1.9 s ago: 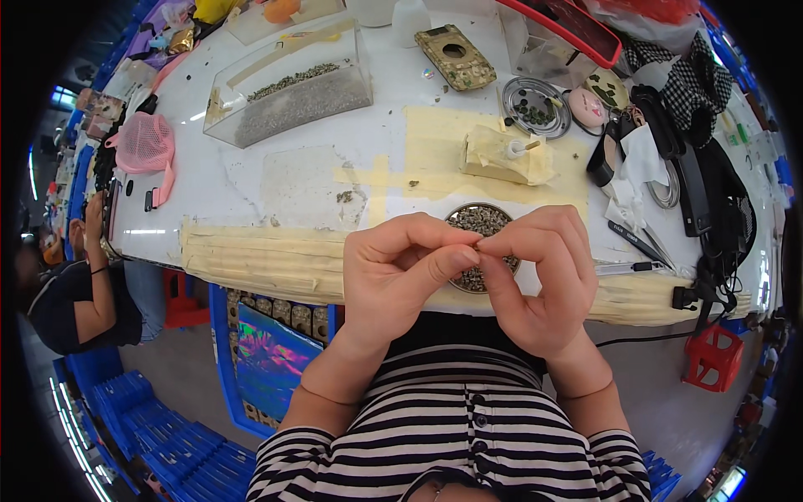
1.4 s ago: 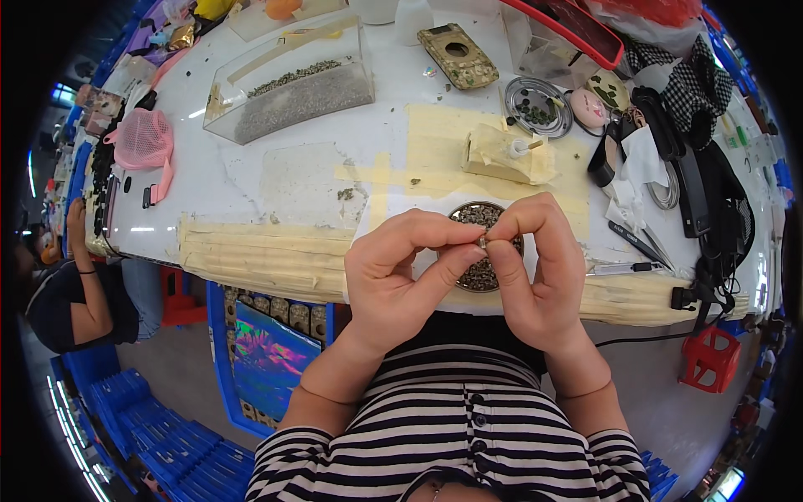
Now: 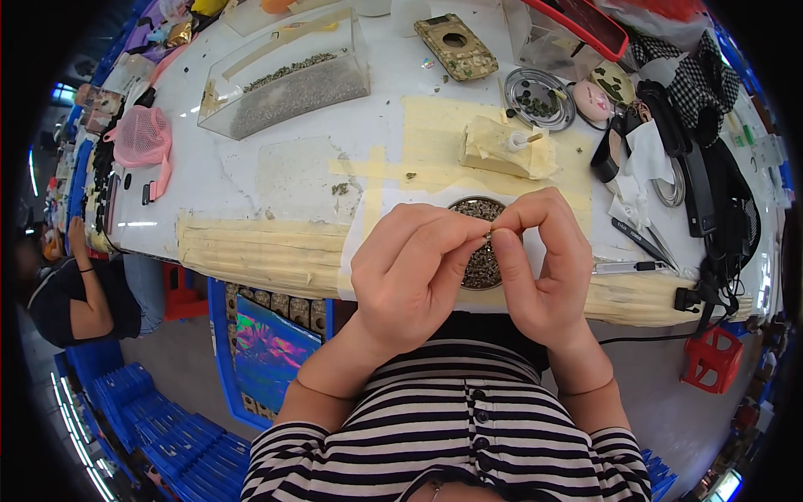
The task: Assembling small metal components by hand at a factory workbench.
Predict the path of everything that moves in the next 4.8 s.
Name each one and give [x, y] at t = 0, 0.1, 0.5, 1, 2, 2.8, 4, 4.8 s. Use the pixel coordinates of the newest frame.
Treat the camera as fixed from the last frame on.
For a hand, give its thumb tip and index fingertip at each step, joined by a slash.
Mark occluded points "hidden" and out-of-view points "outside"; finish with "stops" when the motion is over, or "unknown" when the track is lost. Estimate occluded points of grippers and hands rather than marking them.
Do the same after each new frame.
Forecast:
small camouflage metal component: [488, 235] [488, 234] [488, 234] [481, 234] [483, 240] [483, 243] [486, 253] [477, 249]
left hand: [472, 235]/[476, 221] [473, 233]/[478, 219] [471, 240]/[476, 219] [462, 238]/[469, 221] [468, 242]/[473, 226] [471, 247]/[472, 228] [480, 266]/[474, 242] [464, 255]/[469, 242]
right hand: [490, 232]/[501, 229] [491, 231]/[502, 228] [490, 230]/[502, 228] [484, 235]/[497, 228] [486, 240]/[493, 237] [488, 242]/[492, 239] [487, 253]/[489, 247] [478, 250]/[485, 234]

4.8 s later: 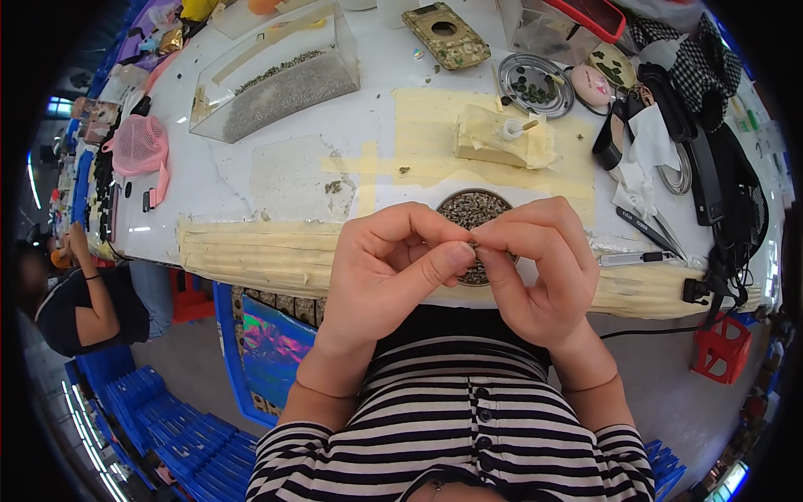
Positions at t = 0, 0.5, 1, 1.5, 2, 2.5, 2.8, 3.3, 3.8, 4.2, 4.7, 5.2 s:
small camouflage metal component: [473, 245] [472, 233] [480, 236] [478, 231] [456, 222] [444, 212] [453, 212] [452, 210] [456, 212] hidden hidden hidden
left hand: [460, 251]/[465, 238] [461, 248]/[463, 228] [467, 253]/[471, 225] [460, 236]/[462, 216] [442, 228]/[444, 212] [432, 219]/[434, 204] [435, 223]/[437, 208] [439, 222]/[438, 205] [443, 222]/[445, 207] [435, 214]/[436, 185] [393, 177]/[396, 160] [472, 258]/[474, 239]
right hand: [475, 245]/[480, 229] [479, 243]/[486, 230] [481, 238]/[494, 229] [482, 237]/[491, 224] [510, 404]/[502, 388] [552, 249]/[555, 244] [567, 259]/[571, 252] [571, 263]/[576, 255] [569, 257]/[576, 246] [570, 254]/[577, 242] [541, 258]/[547, 236] [523, 286]/[523, 264]

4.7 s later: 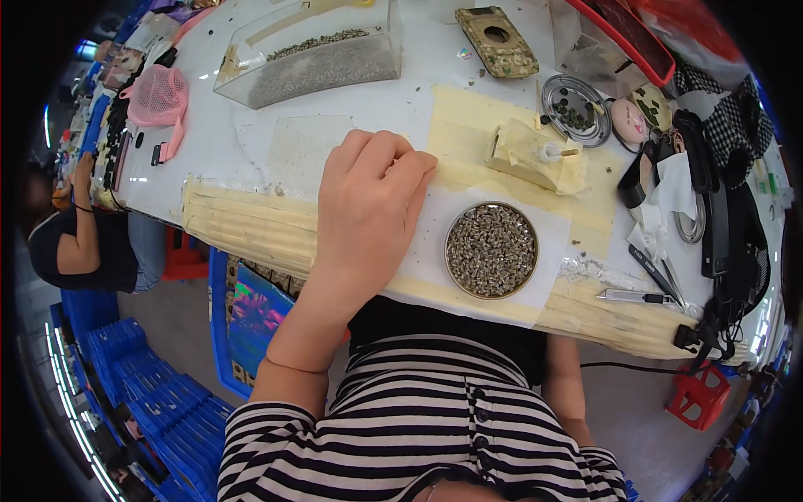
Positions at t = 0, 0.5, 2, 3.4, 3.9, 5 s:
small olive metal part: hidden hidden [507, 254] [494, 240] [499, 239] [496, 231]
left hand: [421, 173]/[428, 158] [490, 271]/[497, 254] [494, 267]/[498, 244] [489, 257]/[483, 238] [485, 250]/[485, 235] [486, 242]/[489, 219]
right hand: [544, 276]/[554, 256] [532, 306]/[536, 285] [519, 263]/[519, 247] [505, 263]/[502, 222] [504, 259]/[505, 218] [499, 261]/[505, 218]

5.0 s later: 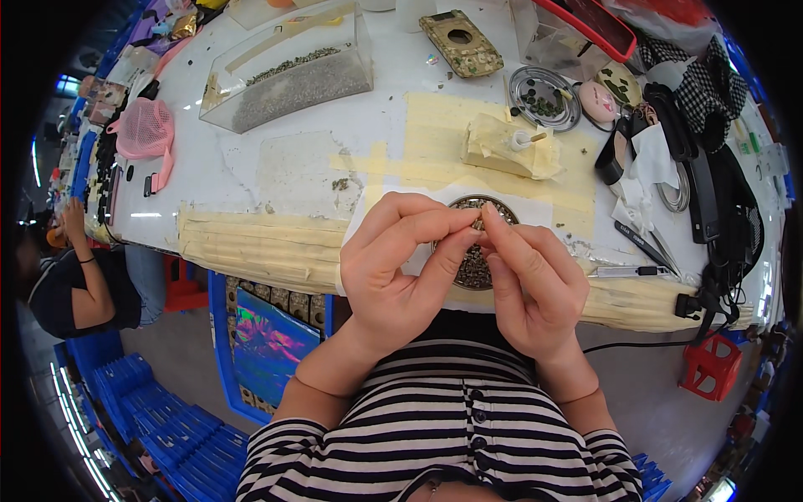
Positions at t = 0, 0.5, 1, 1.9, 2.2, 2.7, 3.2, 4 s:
small olive metal part: [478, 225] [475, 223] [439, 218] [459, 218] [473, 221] [455, 209] [476, 210] [495, 222]
left hand: [468, 234]/[468, 212] [461, 233]/[464, 207] [433, 228]/[433, 207] [452, 230]/[454, 208] [461, 234]/[467, 212] [442, 218]/[446, 196] [460, 223]/[471, 193] [473, 234]/[481, 211]
right hand: [484, 252]/[482, 208] [485, 261]/[481, 227] outside outside outside outside/[492, 457] [543, 251]/[542, 228] [501, 224]/[497, 221]

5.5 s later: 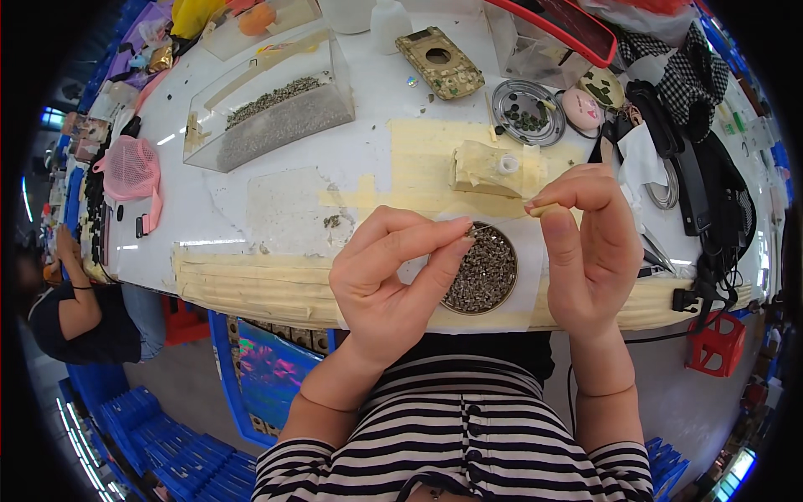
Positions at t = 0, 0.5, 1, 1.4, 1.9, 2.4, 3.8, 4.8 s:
small olive metal part: [472, 232] [470, 232] [468, 231] [467, 236] [480, 239] hidden [496, 255] [487, 255]
needle glue applicator with tan handle: [543, 210] [543, 208] [576, 162] [524, 167] stops
right hand: [533, 212]/[542, 205] [532, 207]/[542, 203] [573, 164]/[582, 165] [538, 191]/[544, 171] [484, 248]/[489, 233] [482, 270]/[479, 237] [494, 253]/[494, 255] [478, 270]/[483, 248]

